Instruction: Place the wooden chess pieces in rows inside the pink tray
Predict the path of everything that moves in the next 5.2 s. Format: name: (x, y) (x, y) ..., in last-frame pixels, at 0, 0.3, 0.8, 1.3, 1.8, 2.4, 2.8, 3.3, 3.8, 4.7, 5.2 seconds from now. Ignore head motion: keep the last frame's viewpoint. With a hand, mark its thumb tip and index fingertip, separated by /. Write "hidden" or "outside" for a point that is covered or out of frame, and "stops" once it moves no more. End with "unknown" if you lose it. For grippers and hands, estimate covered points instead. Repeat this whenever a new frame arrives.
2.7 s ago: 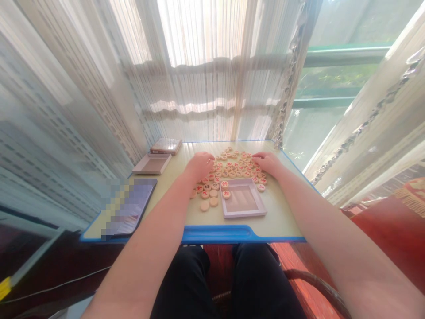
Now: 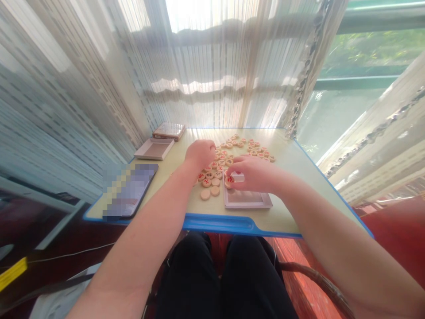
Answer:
round wooden chess piece with red character: hidden hidden hidden hidden hidden hidden hidden hidden hidden (244, 159) (246, 177)
left hand: (211, 148)/(215, 151) (211, 149)/(215, 152) (211, 149)/(214, 153) (212, 151)/(213, 156) (211, 152)/(213, 157) (214, 150)/(213, 149) (219, 152)/(218, 154) (216, 149)/(214, 153) (225, 148)/(218, 160) (226, 168)/(227, 169) (223, 172)/(223, 173)
right hand: (232, 184)/(228, 180) (230, 184)/(227, 180) (244, 185)/(234, 188) (232, 188)/(242, 187) (238, 171)/(242, 174) (249, 149)/(247, 149) (245, 150)/(244, 149) (241, 151)/(242, 152) (243, 150)/(242, 153) (244, 162)/(243, 158) (249, 180)/(246, 177)

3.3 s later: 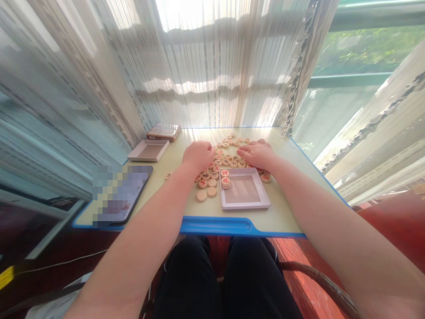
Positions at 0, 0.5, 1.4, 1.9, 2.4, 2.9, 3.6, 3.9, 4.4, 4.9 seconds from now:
pink square tray: (244, 189) (244, 189) (244, 189) (241, 190) (242, 182) stops
round wooden chess piece with red character: hidden hidden (241, 158) (244, 176) (242, 168) (242, 173) (242, 173) (242, 173) (241, 177) (232, 184)
left hand: (213, 148)/(211, 153) (222, 147)/(215, 159) (223, 167)/(223, 168) (219, 171)/(220, 172) (220, 165)/(220, 166) (220, 164)/(220, 166) (223, 163)/(219, 166) (225, 165)/(219, 166) (223, 152)/(213, 163) (222, 152)/(211, 162)
right hand: (238, 150)/(239, 151) (240, 148)/(240, 152) (241, 160)/(240, 157) (247, 179)/(243, 176) (243, 169)/(238, 168) (237, 166)/(231, 163) (227, 167)/(226, 167) (235, 161)/(233, 162) (242, 179)/(242, 178) (233, 189)/(240, 190)

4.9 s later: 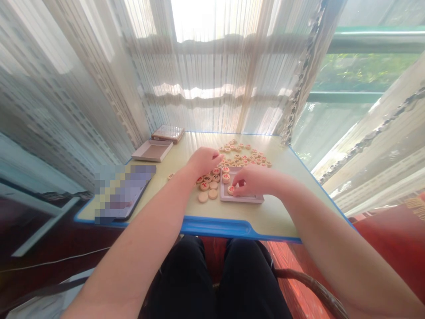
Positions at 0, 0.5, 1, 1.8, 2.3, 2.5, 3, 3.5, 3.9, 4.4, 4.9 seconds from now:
left hand: (223, 157)/(212, 166) (224, 158)/(214, 166) (223, 153)/(218, 164) (220, 152)/(212, 163) (220, 155)/(212, 163) (222, 155)/(213, 163) (220, 157)/(216, 154) (216, 157)/(216, 159) (211, 158)/(216, 155) (203, 157)/(208, 150) (200, 154)/(203, 148)
right hand: (232, 193)/(239, 195) (235, 189)/(237, 192) (231, 191)/(228, 189) (231, 185)/(229, 186) (259, 154)/(262, 150) (259, 155)/(261, 156) (260, 161)/(257, 158) (257, 163)/(254, 160) (255, 163)/(254, 164) (253, 162)/(254, 161) (252, 161)/(253, 161)

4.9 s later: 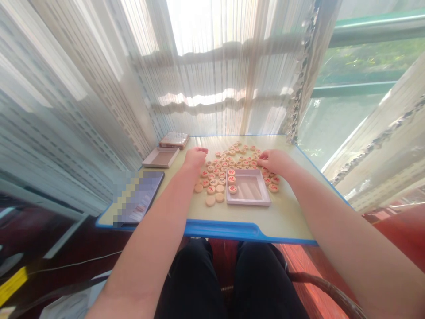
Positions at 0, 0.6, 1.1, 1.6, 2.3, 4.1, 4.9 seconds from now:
left hand: (206, 157)/(208, 151) (213, 165)/(207, 165) (209, 178)/(211, 174) (216, 166)/(216, 166) (216, 158)/(215, 157) (227, 157)/(223, 153) (228, 157)/(227, 160)
right hand: (258, 161)/(260, 161) (263, 161)/(260, 161) (260, 160)/(264, 166) (271, 162)/(262, 158) (268, 158)/(263, 150) (257, 155)/(254, 156) (250, 163)/(250, 163)

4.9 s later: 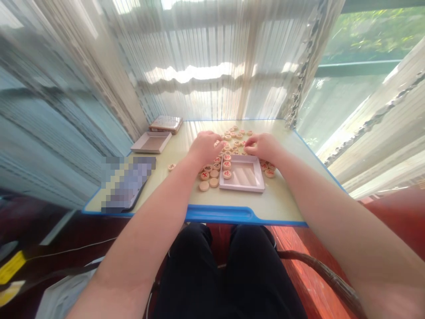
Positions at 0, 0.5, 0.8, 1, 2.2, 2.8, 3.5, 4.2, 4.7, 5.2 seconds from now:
round wooden chess piece with red character: (246, 147) (239, 153) (236, 158) (235, 157) (230, 170) stops
left hand: (223, 142)/(222, 146) (220, 150)/(220, 155) (220, 149)/(219, 155) (221, 146)/(220, 153) (217, 147)/(216, 153) (217, 147)/(216, 153) (217, 147)/(215, 152) (212, 144)/(217, 142) (211, 149)/(212, 146) (207, 144)/(205, 134)
right hand: (246, 149)/(246, 149) (243, 155)/(239, 152) (239, 161)/(234, 159) (240, 160)/(234, 158) (231, 174)/(229, 173) (237, 169)/(239, 172) (240, 170)/(245, 174) (248, 139)/(248, 132) (260, 139)/(258, 137) (274, 138)/(268, 135)

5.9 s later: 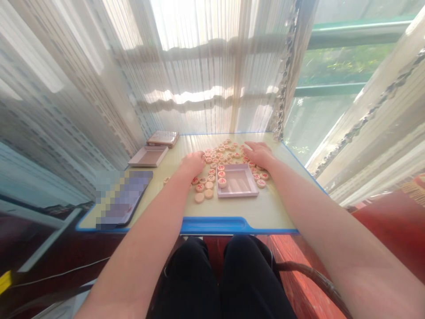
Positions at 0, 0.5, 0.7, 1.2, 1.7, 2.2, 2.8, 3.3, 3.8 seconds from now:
round wooden chess piece with red character: hidden hidden hidden (247, 152) (248, 140) (229, 178) (230, 187) (229, 189) (225, 190)
right hand: (246, 146)/(246, 142) (253, 148)/(253, 149) (251, 150)/(251, 150) (248, 151)/(245, 149) (249, 142)/(245, 138) (233, 181)/(229, 178) (234, 190)/(231, 189) (236, 187)/(238, 188) (231, 190)/(235, 188)

